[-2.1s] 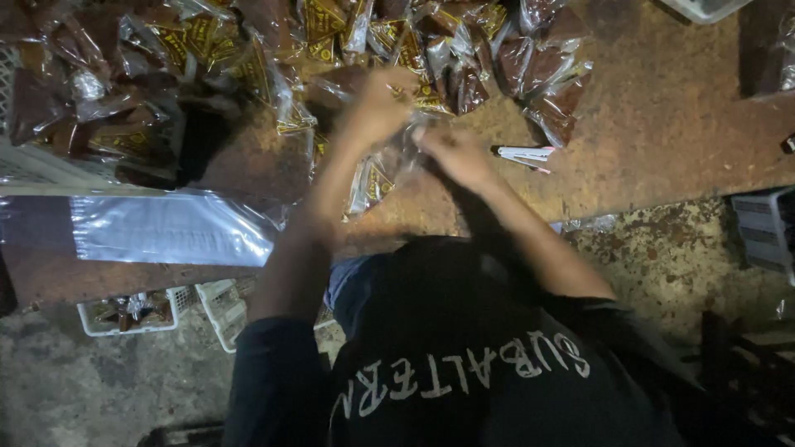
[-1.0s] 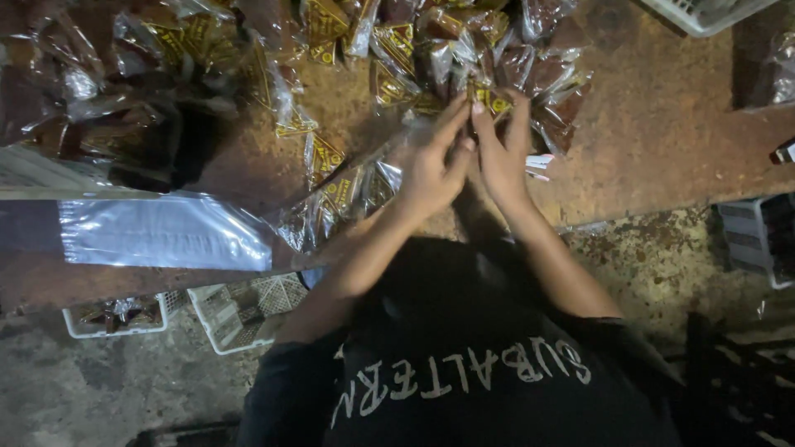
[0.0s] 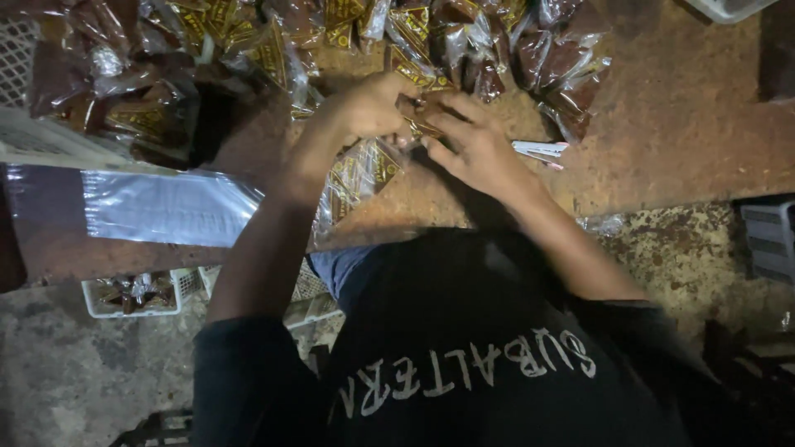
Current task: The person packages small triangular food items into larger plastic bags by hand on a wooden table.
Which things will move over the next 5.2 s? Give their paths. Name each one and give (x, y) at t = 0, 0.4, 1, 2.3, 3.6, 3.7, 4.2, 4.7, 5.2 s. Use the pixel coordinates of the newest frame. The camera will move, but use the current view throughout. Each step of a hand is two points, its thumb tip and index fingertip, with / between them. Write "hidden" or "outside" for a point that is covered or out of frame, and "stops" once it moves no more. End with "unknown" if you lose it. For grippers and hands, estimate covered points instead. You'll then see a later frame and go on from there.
clear plastic bag of triangular snacks: (360, 176) (357, 191) (405, 157) (410, 252) (490, 231) (502, 217) (526, 162) (495, 116) (457, 122)
wrapped triangular brown snack: (420, 118) (400, 76) hidden hidden hidden hidden hidden hidden hidden
left hand: (406, 147)/(416, 94) (423, 105)/(421, 39) (423, 106)/(464, 90) (423, 219)/(434, 211) (397, 196)/(395, 188) (391, 204)/(388, 192) (401, 199)/(390, 166) (405, 166)/(412, 168) (412, 126)/(409, 120)
right hand: (421, 140)/(420, 119) (418, 67)/(473, 54) (445, 139)/(446, 143) (394, 303)/(389, 295) (469, 251)/(474, 242) (500, 229)/(479, 228) (504, 194)/(513, 192) (441, 170)/(443, 150) (452, 147)/(465, 127)

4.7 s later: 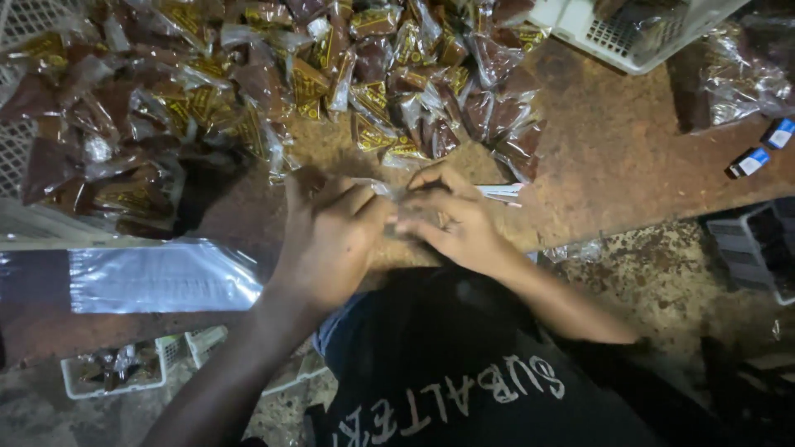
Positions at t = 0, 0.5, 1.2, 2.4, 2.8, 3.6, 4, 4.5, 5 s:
clear plastic bag of triangular snacks: (395, 205) (393, 206) (397, 212) (383, 218) (408, 223) (408, 240) (412, 248) (403, 250) (417, 242)
left hand: (370, 225)/(375, 227) (373, 191)/(370, 186) (380, 219)/(366, 214) (378, 214)/(347, 218) (424, 216)/(401, 188) (409, 221)/(385, 191) (423, 229)/(411, 212) (405, 216)/(393, 196) (418, 227)/(411, 215)
right hand: (402, 226)/(402, 208) (416, 201)/(425, 183) (393, 230)/(401, 211) (405, 220)/(427, 232) (408, 239)/(417, 191) (413, 241)/(407, 202) (422, 233)/(428, 222) (400, 244)/(398, 223) (414, 216)/(431, 211)

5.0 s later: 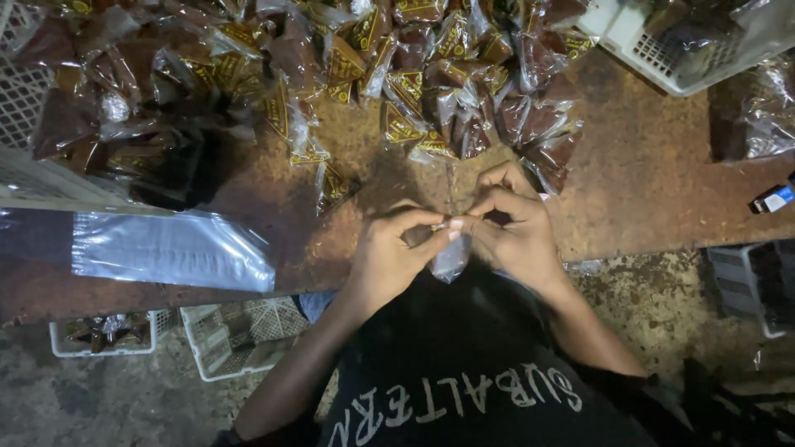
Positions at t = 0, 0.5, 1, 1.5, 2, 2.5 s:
clear plastic bag of triangular snacks: (450, 248) (452, 243) (458, 223) (466, 227) (462, 233) (454, 231)
small metal stapler: (519, 206) (517, 209) (509, 200) (504, 183) (502, 194) (504, 217)
left hand: (452, 233)/(446, 220) (453, 228)/(448, 217) (453, 209)/(447, 193) (452, 210)/(451, 200) (459, 214)/(454, 219) (457, 220)/(451, 225)
right hand: (450, 222)/(468, 219) (522, 235)/(534, 211) (502, 194)/(502, 179) (485, 166)/(473, 179) (465, 169)/(481, 190) (465, 190)/(481, 208)

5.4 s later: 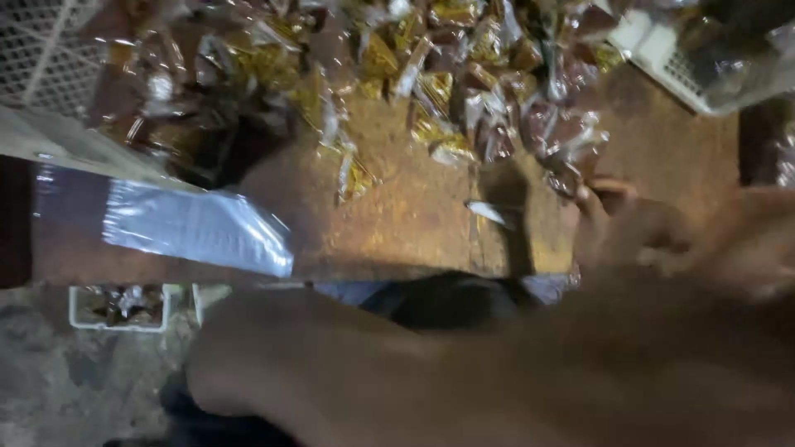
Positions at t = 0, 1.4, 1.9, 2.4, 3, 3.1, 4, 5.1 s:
clear plastic bag: hidden (244, 221) (249, 215) (302, 213) (309, 201) (306, 201) (316, 203) (311, 208)
wrapped triangular brown snack: hidden hidden hidden hidden hidden hidden (502, 192) (484, 199)
right hand: (580, 188)/(595, 186) (490, 165)/(494, 153) (552, 147)/(571, 149) (494, 58)/(526, 43) (565, 39)/(588, 6) (563, 47)/(579, 31) (523, 121)/(527, 120) (487, 203)/(491, 186)

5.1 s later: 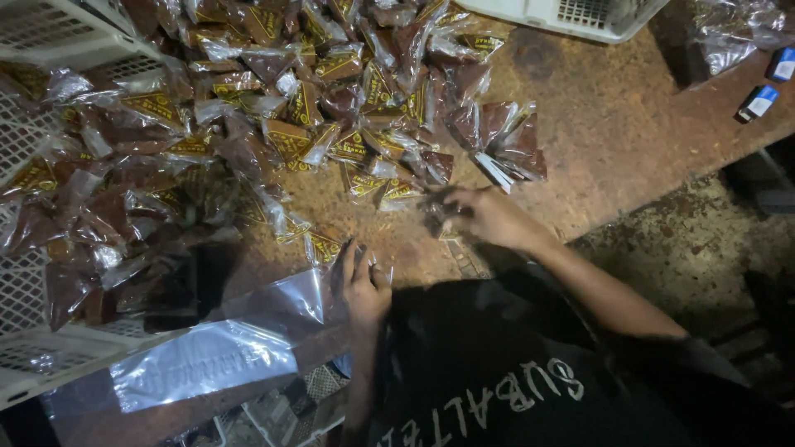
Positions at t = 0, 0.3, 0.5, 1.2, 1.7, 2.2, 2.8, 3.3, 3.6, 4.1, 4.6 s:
clear plastic bag: (286, 304) (285, 307) (284, 308) (287, 306) (290, 309) (298, 303) (311, 279) (338, 306) (356, 306) (337, 284) (326, 298)
wrapped triangular brown snack: (445, 211) (444, 209) (450, 208) (446, 213) (441, 219) (448, 222) (440, 223) (428, 255) (411, 262) (403, 240) hidden
left hand: (375, 266)/(370, 244) (374, 277)/(375, 254) (371, 276)/(373, 248) (372, 276)/(373, 246) (376, 271)/(373, 245) (371, 278)/(378, 256) (368, 268)/(379, 245) (406, 278)/(400, 246) (413, 272)/(405, 238) (409, 260)/(396, 221) (350, 125)/(334, 98)
right hand: (445, 223)/(441, 204) (441, 234)/(440, 206) (451, 256)/(446, 235) (443, 234)/(445, 196) (442, 238)/(428, 221) (455, 242)/(444, 226) (453, 243)/(448, 220) (433, 269)/(425, 239) (427, 287)/(411, 270) (396, 246)/(402, 240) (386, 98)/(398, 78)

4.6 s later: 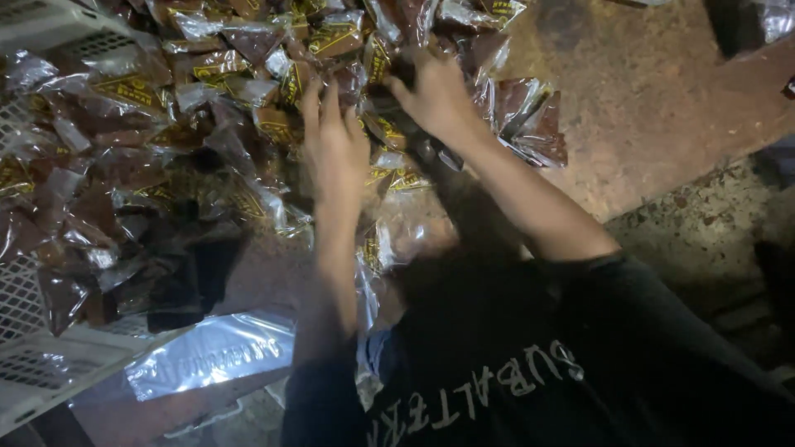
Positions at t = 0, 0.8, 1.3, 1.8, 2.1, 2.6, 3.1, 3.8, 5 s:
clear plastic bag: (385, 267) (385, 267) (385, 267) (384, 266) (388, 268) (385, 284) (379, 282) (384, 276) (375, 276)
wrapped triangular brown snack: (342, 84) (384, 219) (435, 243) hidden hidden hidden hidden hidden hidden
wrapped triangular brown snack: (407, 68) (464, 174) (495, 223) (475, 235) (479, 232) (418, 179) (385, 228) hidden hidden
left hand: (353, 118)/(335, 89) (361, 196)/(368, 196) (450, 237)/(447, 217) (369, 265)/(354, 248) (383, 272)/(362, 264) (380, 225)/(371, 231) (389, 240)/(381, 233) (408, 227)/(403, 202) (238, 175)/(225, 179)
right hand: (393, 85)/(406, 61) (456, 192)/(463, 161) (476, 234)/(492, 204) (475, 243)/(468, 233) (490, 241)/(489, 215) (436, 183)/(434, 149) (389, 236)/(378, 218) (397, 266)/(395, 255) (302, 161)/(277, 143)

